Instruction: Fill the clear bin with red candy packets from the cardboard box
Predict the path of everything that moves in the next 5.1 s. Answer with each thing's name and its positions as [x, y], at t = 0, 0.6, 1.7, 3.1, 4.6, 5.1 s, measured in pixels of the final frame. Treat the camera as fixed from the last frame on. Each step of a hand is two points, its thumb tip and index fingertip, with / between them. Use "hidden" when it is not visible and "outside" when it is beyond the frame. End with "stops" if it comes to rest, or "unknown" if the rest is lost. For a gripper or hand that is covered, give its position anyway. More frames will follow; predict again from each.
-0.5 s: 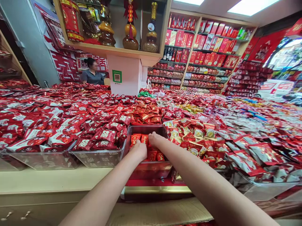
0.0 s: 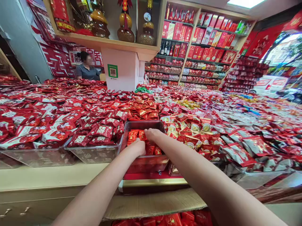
left hand: [145, 151]/[143, 148] [142, 144]/[140, 140] [141, 144]/[138, 140] [141, 146]/[139, 141] [142, 145]/[140, 140] [147, 146]/[144, 139]

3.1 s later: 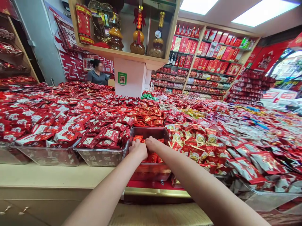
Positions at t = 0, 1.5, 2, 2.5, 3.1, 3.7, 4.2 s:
left hand: [145, 151]/[144, 146] [146, 150]/[145, 145] [151, 152]/[148, 145] [151, 157]/[150, 147] [151, 155]/[150, 147] [153, 137]/[158, 133] [152, 194]/[157, 184]

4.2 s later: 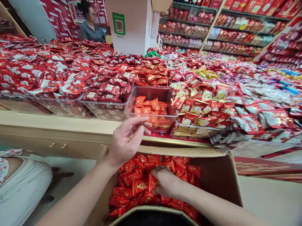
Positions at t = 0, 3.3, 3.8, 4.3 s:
left hand: [143, 130]/[148, 122] [156, 123]/[155, 122] [149, 116]/[153, 113] [138, 132]/[141, 130]
right hand: [153, 194]/[152, 181] [158, 189]/[159, 188] [159, 173]/[150, 170] [142, 159]/[138, 159]

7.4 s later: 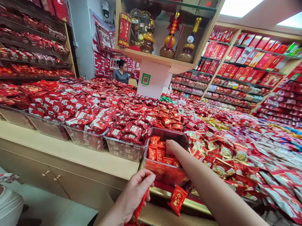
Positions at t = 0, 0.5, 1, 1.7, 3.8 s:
right hand: [166, 151]/[167, 149] [166, 140]/[165, 136] [159, 151]/[161, 143] [153, 146]/[157, 141] unknown

